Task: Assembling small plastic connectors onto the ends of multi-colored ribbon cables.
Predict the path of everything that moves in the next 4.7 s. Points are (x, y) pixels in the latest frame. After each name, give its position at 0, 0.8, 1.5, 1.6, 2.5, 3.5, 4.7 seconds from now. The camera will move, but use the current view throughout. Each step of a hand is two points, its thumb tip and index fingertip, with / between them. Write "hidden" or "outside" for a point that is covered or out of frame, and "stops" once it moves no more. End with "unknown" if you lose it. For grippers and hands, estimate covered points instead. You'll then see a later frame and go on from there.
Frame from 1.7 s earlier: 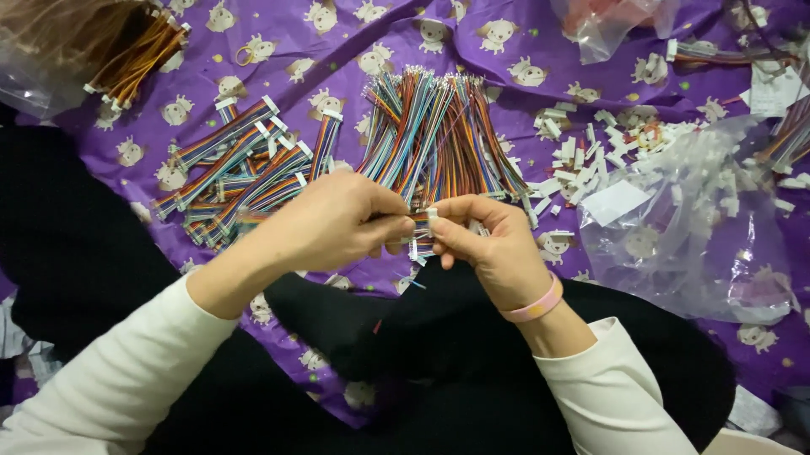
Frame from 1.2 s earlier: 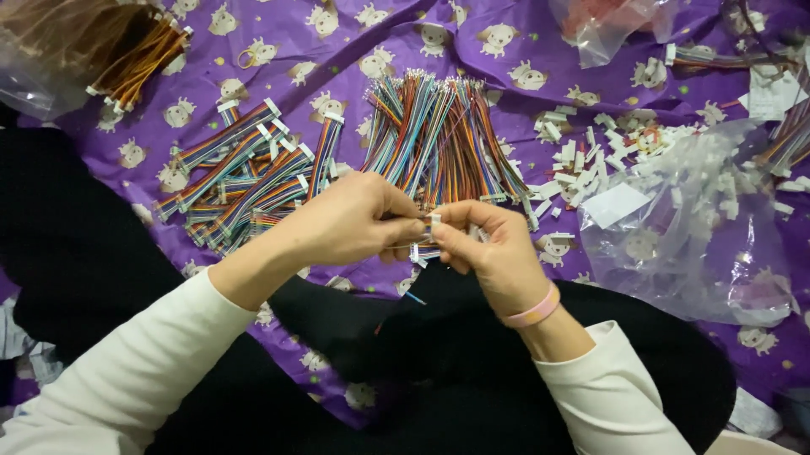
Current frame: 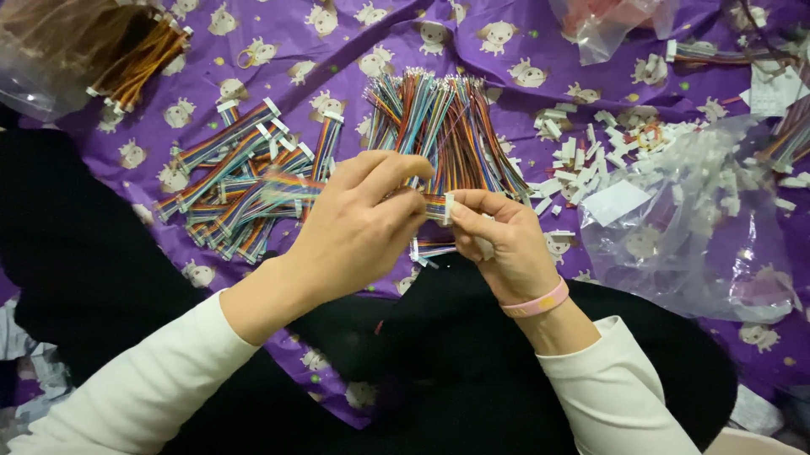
multi-colored ribbon cable: (316, 193) (331, 198) (323, 181) (323, 180) (338, 180) (377, 162) (326, 174)
small white plastic connector: (448, 209) (446, 209) (457, 202) (457, 201) (457, 196) (400, 147) (339, 116)
left hand: (423, 201)/(418, 208) (426, 212)/(422, 218) (427, 219)/(420, 214) (425, 217)/(420, 214) (434, 212)/(430, 219) (375, 172)/(378, 173) (425, 202)/(419, 193)
right hand: (454, 211)/(445, 202) (451, 211)/(443, 203) (466, 202)/(455, 195) (465, 202)/(453, 194) (461, 200)/(455, 189) (480, 179)/(471, 170) (430, 213)/(438, 235)

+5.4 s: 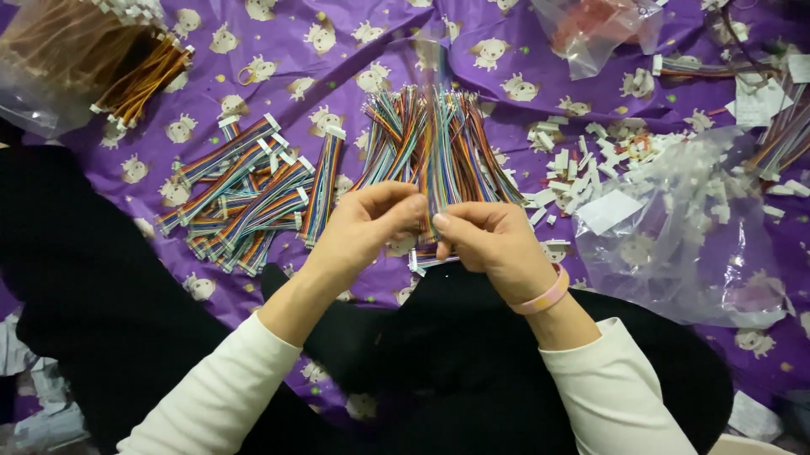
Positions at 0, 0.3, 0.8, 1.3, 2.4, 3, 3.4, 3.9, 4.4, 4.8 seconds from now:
multi-colored ribbon cable: (435, 158) (401, 157) (442, 155) (395, 163) (412, 285) (406, 290) (394, 293) (432, 225) (430, 220) (427, 214)
left hand: (423, 207)/(427, 201) (412, 176)/(423, 202) (440, 214)/(447, 221) (392, 102)/(416, 110) (455, 251)/(459, 263) (452, 252)/(450, 265) (450, 257)/(456, 268) (453, 229)/(462, 231) (447, 225)/(457, 229) (426, 220)/(436, 222)
right hand: (439, 219)/(428, 217) (427, 242)/(422, 246) (430, 253)/(435, 270) (426, 260)/(416, 268) (448, 218)/(446, 220) (460, 210)/(470, 251) (448, 208)/(459, 244) (464, 190)/(456, 218) (460, 188)/(457, 201) (466, 217)/(455, 181)

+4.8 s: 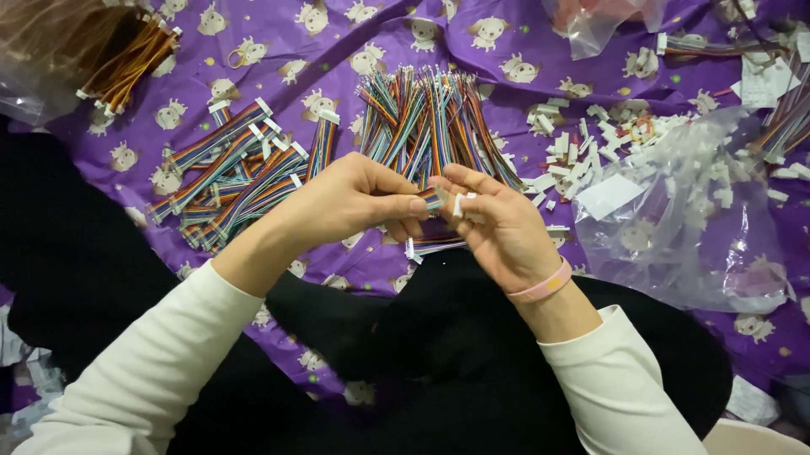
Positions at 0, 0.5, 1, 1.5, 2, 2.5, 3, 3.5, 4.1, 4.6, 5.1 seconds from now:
multi-colored ribbon cable: (420, 202) (366, 240) (358, 238) (415, 221) (414, 220) (415, 217) (395, 226) (396, 227) (289, 217) (395, 231) (400, 230)
small white plastic connector: (458, 205) (439, 198) (441, 212) (438, 212) (436, 214) (434, 210) (443, 208) (441, 210) (444, 216) stops
left hand: (419, 208)/(429, 210) (417, 233)/(429, 232) (409, 234)/(416, 241) (405, 227)/(407, 240) (398, 229)/(406, 240) (404, 226)/(411, 237) (408, 214)/(420, 235) (410, 217)/(417, 222) (414, 209)/(396, 228) (415, 208)/(421, 223) (410, 204)/(402, 209)
right hand: (461, 205)/(449, 169) (443, 211)/(436, 179) (449, 218)/(439, 196) (445, 221)/(439, 199) (441, 216)/(436, 198) (434, 213)/(436, 196) (442, 209)/(440, 195) (437, 214)/(436, 201) (443, 218)/(439, 205) (441, 219)/(437, 209) (441, 223)/(437, 212)

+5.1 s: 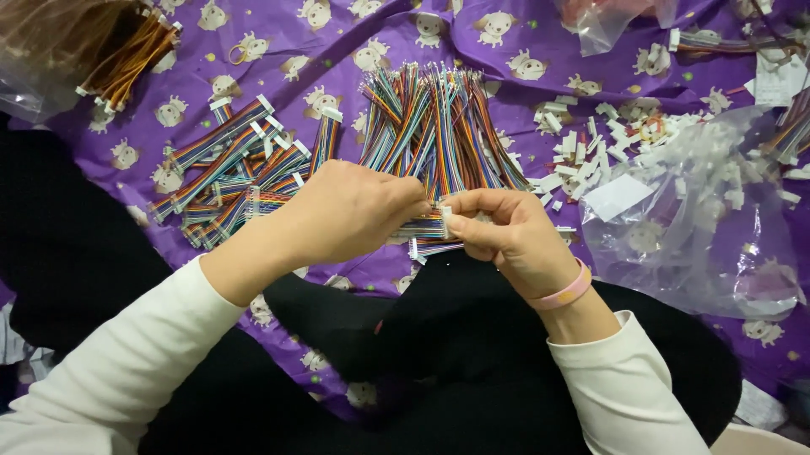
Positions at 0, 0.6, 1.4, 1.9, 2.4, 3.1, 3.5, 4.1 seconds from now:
multi-colored ribbon cable: (405, 230) (388, 229) (310, 199) (303, 186) (376, 212) (311, 204) (314, 201) (387, 214)
left hand: (415, 203)/(406, 208) (414, 207)/(413, 219) (417, 209)/(423, 221) (416, 205)/(420, 205) (415, 217)/(409, 222) (433, 202)/(438, 201) (438, 200)/(432, 198) (389, 182)/(390, 169)
right hand: (447, 223)/(442, 212) (441, 222)/(435, 209) (436, 224)/(434, 209) (448, 209)/(443, 195) (441, 224)/(435, 214) (444, 229)/(431, 220) (443, 221)/(431, 211) (463, 208)/(451, 200)

